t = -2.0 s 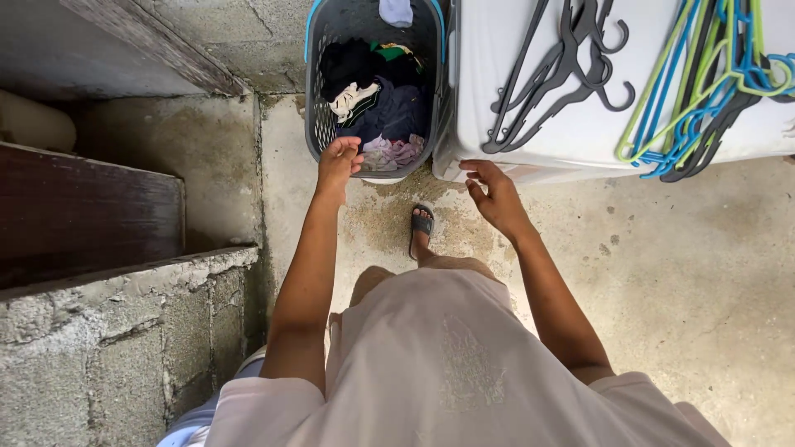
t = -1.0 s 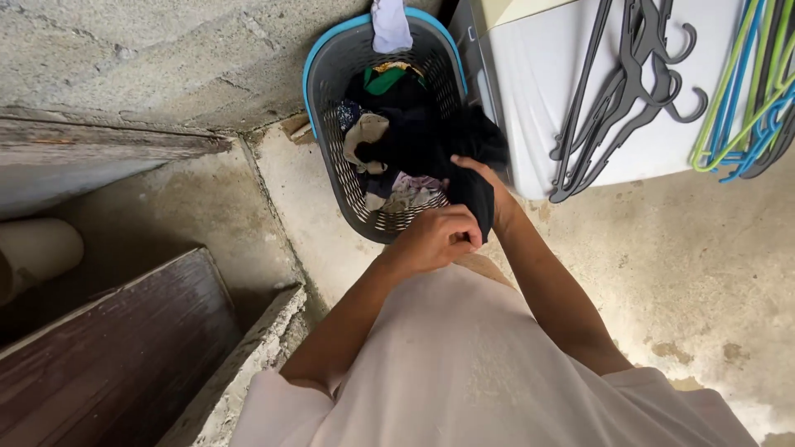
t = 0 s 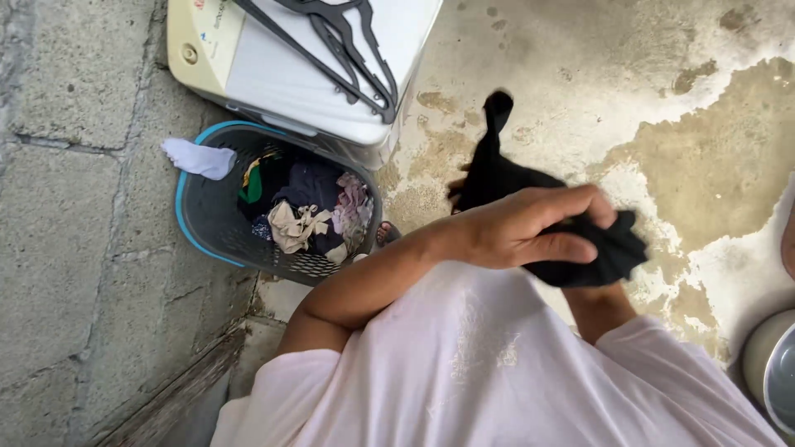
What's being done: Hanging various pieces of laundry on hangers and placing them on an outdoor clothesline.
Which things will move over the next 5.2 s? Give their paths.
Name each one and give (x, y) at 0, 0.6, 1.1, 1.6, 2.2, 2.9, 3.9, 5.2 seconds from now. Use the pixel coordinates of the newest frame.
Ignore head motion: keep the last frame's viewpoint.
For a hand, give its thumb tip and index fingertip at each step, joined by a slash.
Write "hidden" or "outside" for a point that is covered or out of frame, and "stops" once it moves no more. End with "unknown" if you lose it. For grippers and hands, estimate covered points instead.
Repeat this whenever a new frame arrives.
black tank top: (534, 199) (616, 115) (670, 121) (636, 78) (598, 74) (698, 111) outside outside
dark gray plastic hanger: (325, 37) (325, 37) (325, 37) (308, 7) outside (764, 23) outside outside
left hand: (579, 252)/(588, 233) (573, 91)/(572, 85) (574, 197)/(582, 164) (383, 70)/(346, 33) (343, 45)/(316, 26) (663, 25)/(681, 13) outside outside
right hand: (500, 165)/(470, 163) (614, 124)/(620, 113) (737, 66)/(734, 42) (666, 81)/(652, 41) (702, 55)/(684, 12) (760, 93)/(781, 83) outside outside

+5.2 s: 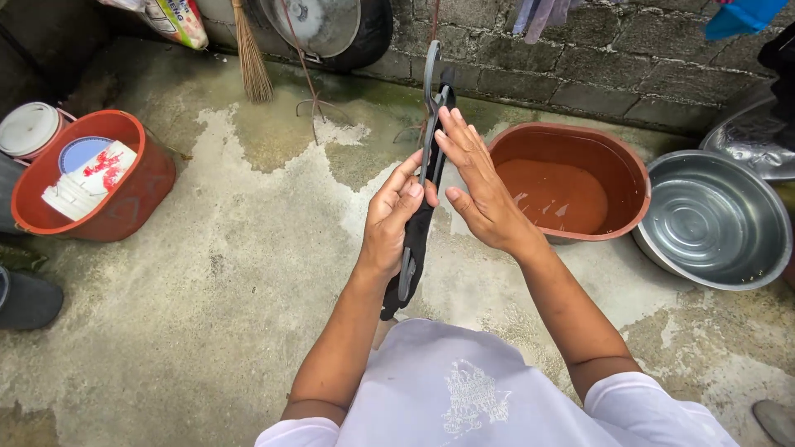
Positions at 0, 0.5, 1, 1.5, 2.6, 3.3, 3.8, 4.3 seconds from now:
black tank top: (414, 248) outside outside outside hidden hidden hidden hidden
dark gray plastic hanger: (425, 161) outside outside outside hidden hidden hidden hidden
left hand: (419, 188)/(427, 155) outside outside outside outside outside outside outside
right hand: (446, 189)/(437, 134) outside outside outside outside outside outside unknown

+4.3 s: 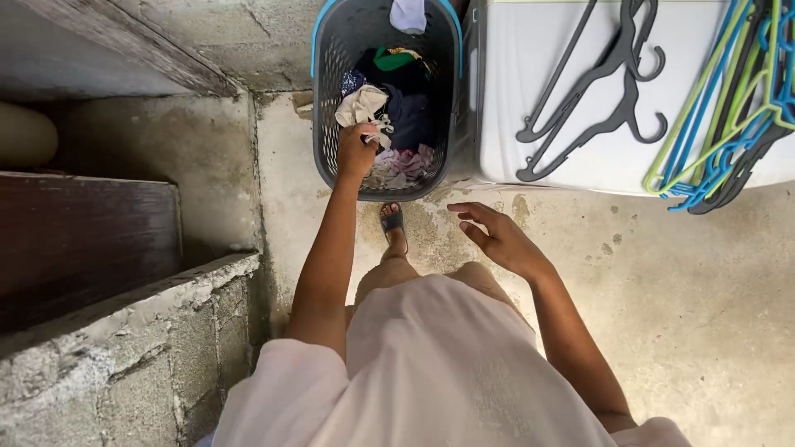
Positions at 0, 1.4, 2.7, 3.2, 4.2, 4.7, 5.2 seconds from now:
beige underwear: (361, 109) (407, 24) outside outside outside outside outside
pink dotted underwear: (405, 163) (411, 171) outside outside outside outside outside
left hand: (375, 143)/(373, 132) (412, 181)/(409, 177) outside outside outside outside outside
right hand: (458, 228)/(447, 209) (440, 76)/(444, 64) outside outside outside outside outside

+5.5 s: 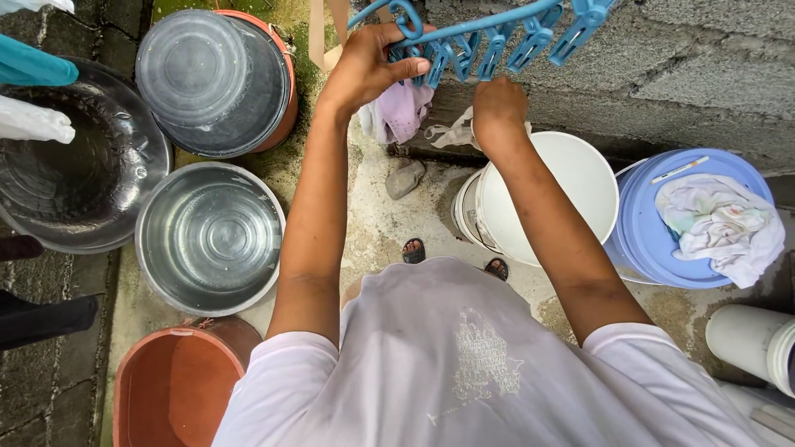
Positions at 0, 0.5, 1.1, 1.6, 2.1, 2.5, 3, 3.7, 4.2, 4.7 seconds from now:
beige underwear: (460, 130) (445, 117) (437, 122) (481, 87) hidden hidden hidden hidden hidden hidden
blue clip hanger: (466, 30) (452, 22) (444, 24) (470, 10) hidden hidden hidden hidden hidden hidden
left hand: (430, 71)/(426, 42) (442, 59)/(424, 38) (437, 71)/(389, 18) (626, 246)/(653, 217) outside outside outside outside outside outside
right hand: (489, 89)/(500, 81) (448, 88)/(450, 89) (438, 76)/(441, 64) (612, 277)/(610, 265) outside outside outside outside outside outside

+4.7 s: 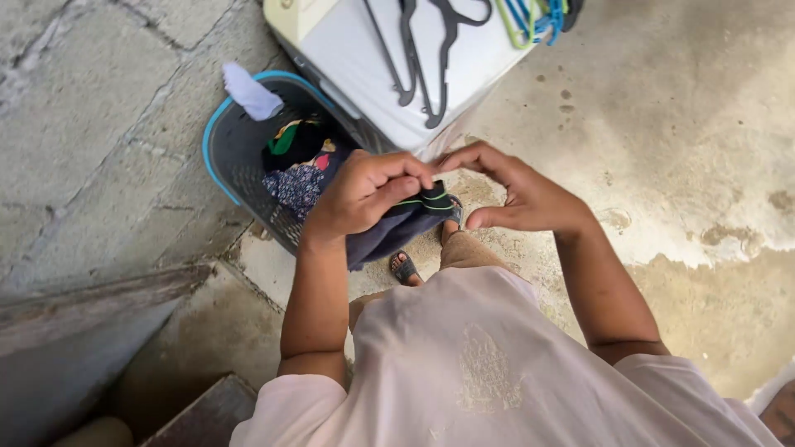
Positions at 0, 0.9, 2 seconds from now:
navy boxer briefs with green-striped waistband: (397, 223) (732, 48) (716, 128)
left hand: (414, 179)/(419, 182) outside outside/(774, 17)
right hand: (462, 214)/(463, 187) outside (757, 234)/(758, 254)

